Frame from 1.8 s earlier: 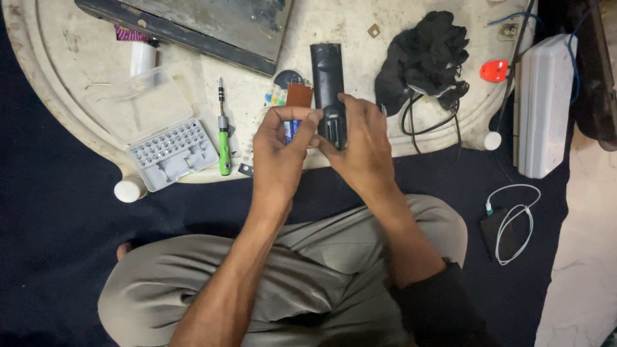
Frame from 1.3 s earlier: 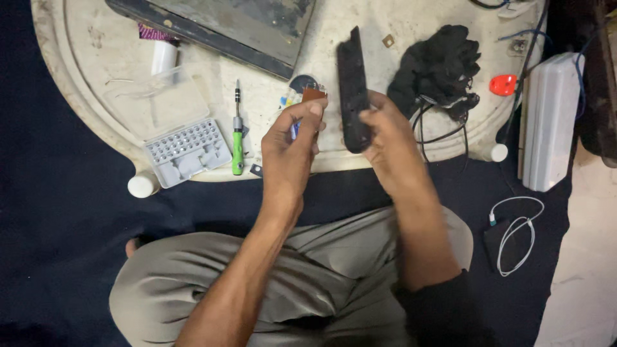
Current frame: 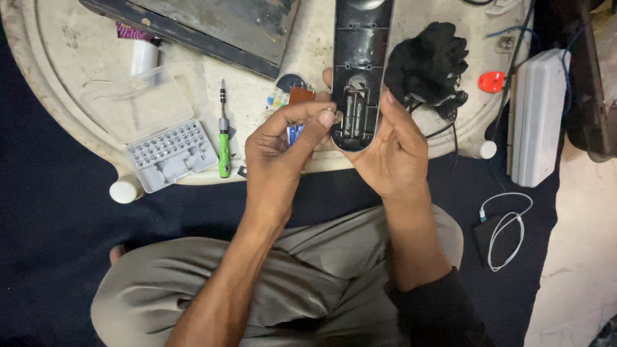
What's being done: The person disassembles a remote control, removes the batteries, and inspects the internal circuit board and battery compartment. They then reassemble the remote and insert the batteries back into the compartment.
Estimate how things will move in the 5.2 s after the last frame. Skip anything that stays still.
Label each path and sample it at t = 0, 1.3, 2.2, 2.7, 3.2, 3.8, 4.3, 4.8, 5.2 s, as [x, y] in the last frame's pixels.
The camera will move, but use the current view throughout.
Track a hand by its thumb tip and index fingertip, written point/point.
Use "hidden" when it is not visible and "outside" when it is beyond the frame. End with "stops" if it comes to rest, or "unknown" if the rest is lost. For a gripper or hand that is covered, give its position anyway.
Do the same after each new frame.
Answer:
black remote back casing: [361, 60] [384, 62] [377, 63] [371, 53] [370, 60] [376, 60] [401, 59] [389, 48] [386, 46]
pair of blue batteries: [294, 134] [298, 147] [289, 140] [297, 144] [289, 142] [292, 143] [294, 144] stops
small metal battery spring contact: [336, 117] [350, 130] [337, 123] [347, 125] [331, 111] [340, 119] [348, 123] [345, 123] [354, 126]
left hand: [328, 118]/[329, 107] [341, 137]/[342, 120] [323, 127]/[324, 110] [336, 132]/[335, 117] [327, 121]/[317, 107] [334, 129]/[329, 115] [337, 136]/[334, 120] [336, 130]/[336, 113] [344, 135]/[344, 115]
right hand: [390, 94]/[349, 70] [400, 118]/[361, 72] [368, 129]/[357, 65] [385, 88]/[367, 49] [391, 95]/[364, 54] [399, 104]/[369, 61] [401, 125]/[363, 88] [398, 105]/[377, 57] [397, 102]/[378, 59]

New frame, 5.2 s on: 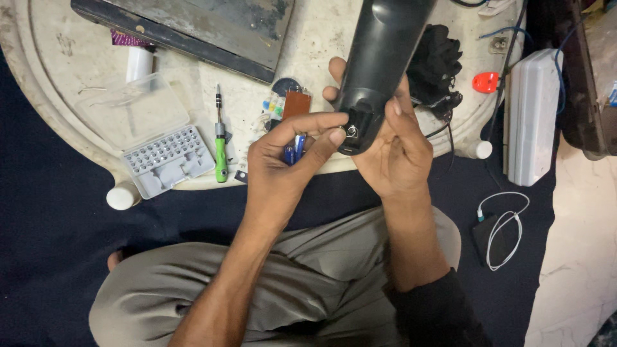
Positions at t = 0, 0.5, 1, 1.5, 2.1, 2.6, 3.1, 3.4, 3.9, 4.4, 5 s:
black remote back casing: [382, 50] [379, 63] [393, 60] [400, 65] [441, 67] [433, 62] [441, 63] [442, 69] [430, 75] [416, 67] [389, 59]
pair of blue batteries: [294, 150] [293, 149] [298, 155] [298, 155] [307, 161] [298, 152] [297, 152] [288, 150] [286, 151] hidden hidden
small metal battery spring contact: [351, 130] [342, 126] [346, 137] [348, 135] [359, 143] [346, 131] [344, 127] [337, 124] [334, 118] [337, 125] hidden
left hand: [341, 139]/[341, 119] [330, 131]/[332, 118] [342, 148]/[347, 123] [343, 150]/[336, 140] [353, 155]/[350, 136] [340, 139]/[338, 123] [334, 133]/[330, 123] [333, 131]/[323, 128] [332, 130]/[327, 119] [340, 134]/[333, 110] [343, 133]/[341, 113]
right hand: [394, 105]/[373, 63] [401, 101]/[379, 66] [397, 113]/[339, 74] [435, 90]/[352, 62] [441, 134]/[392, 98] [447, 107]/[400, 89] [422, 119]/[391, 89] [407, 126]/[405, 55] [390, 122]/[401, 51] [397, 90]/[379, 45] [414, 90]/[356, 51]

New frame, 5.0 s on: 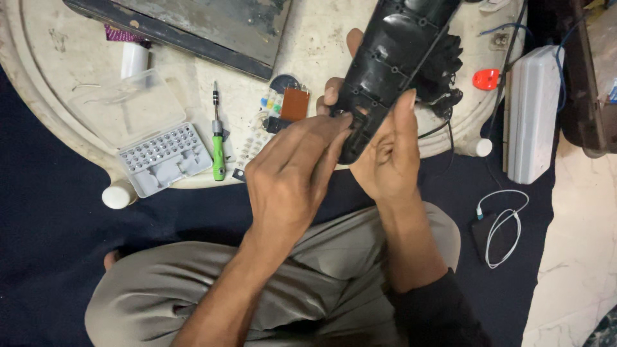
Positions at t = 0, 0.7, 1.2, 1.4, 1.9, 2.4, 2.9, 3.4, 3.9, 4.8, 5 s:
black remote back casing: [392, 60] [378, 61] [383, 60] [386, 56] [401, 60] [402, 61] [407, 60] [395, 60] [383, 72] [388, 83] [401, 73]
small metal battery spring contact: hidden hidden hidden hidden [361, 123] [361, 122] [357, 124] [353, 126] [350, 129] [351, 130] [359, 128]
left hand: [344, 135]/[343, 115] [349, 134]/[344, 115] [338, 150]/[358, 125] [336, 147]/[359, 118] [341, 156]/[362, 131] [343, 151]/[368, 127] [341, 148]/[362, 121] [360, 148]/[348, 121] [354, 143]/[330, 121] [354, 144]/[330, 121] [357, 147]/[336, 117]
right hand: [417, 91]/[358, 50] [402, 95]/[347, 60] [416, 85]/[350, 54] [416, 85]/[352, 55] [430, 91]/[360, 54] [431, 93]/[365, 56] [431, 94]/[371, 52] [416, 103]/[359, 61] [402, 123]/[348, 93] [403, 131]/[352, 104] [417, 119]/[360, 100]

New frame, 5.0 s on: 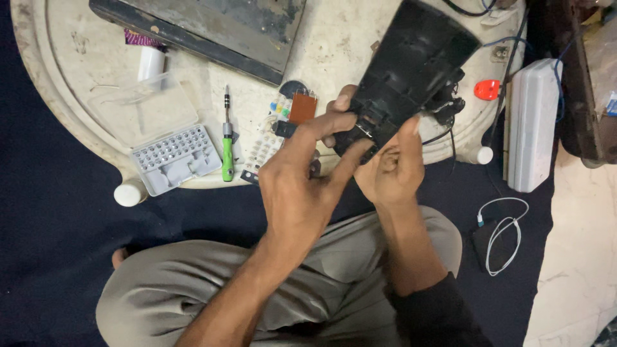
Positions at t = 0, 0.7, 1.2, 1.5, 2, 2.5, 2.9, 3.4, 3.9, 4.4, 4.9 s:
black remote back casing: [405, 77] [390, 76] [392, 62] [386, 62] [377, 63] [370, 63] [362, 62] [363, 63] [363, 62] [368, 64] [369, 64]
pair of blue batteries: [314, 168] [312, 168] [310, 168] hidden hidden hidden [325, 168] [320, 162] [315, 157] [311, 151] [322, 149]
small metal battery spring contact: [363, 129] [357, 137] [358, 130] [363, 135] [356, 128] [357, 128] [344, 141] [349, 130] [362, 128] [362, 133] [369, 131]
left hand: [362, 147]/[341, 119] [361, 139]/[346, 122] [349, 143]/[342, 121] [356, 143]/[349, 127] [345, 132]/[349, 117] [350, 135]/[343, 126] [351, 147]/[333, 146] [351, 140]/[337, 135] [355, 136]/[350, 122] [357, 140]/[349, 126] [357, 144]/[353, 124]
right hand: [419, 121]/[365, 103] [415, 112]/[355, 95] [418, 96]/[364, 66] [414, 98]/[359, 75] [407, 95]/[352, 89] [405, 93]/[348, 86] [398, 96]/[341, 89] [397, 95]/[339, 97] [401, 93]/[340, 96] stops

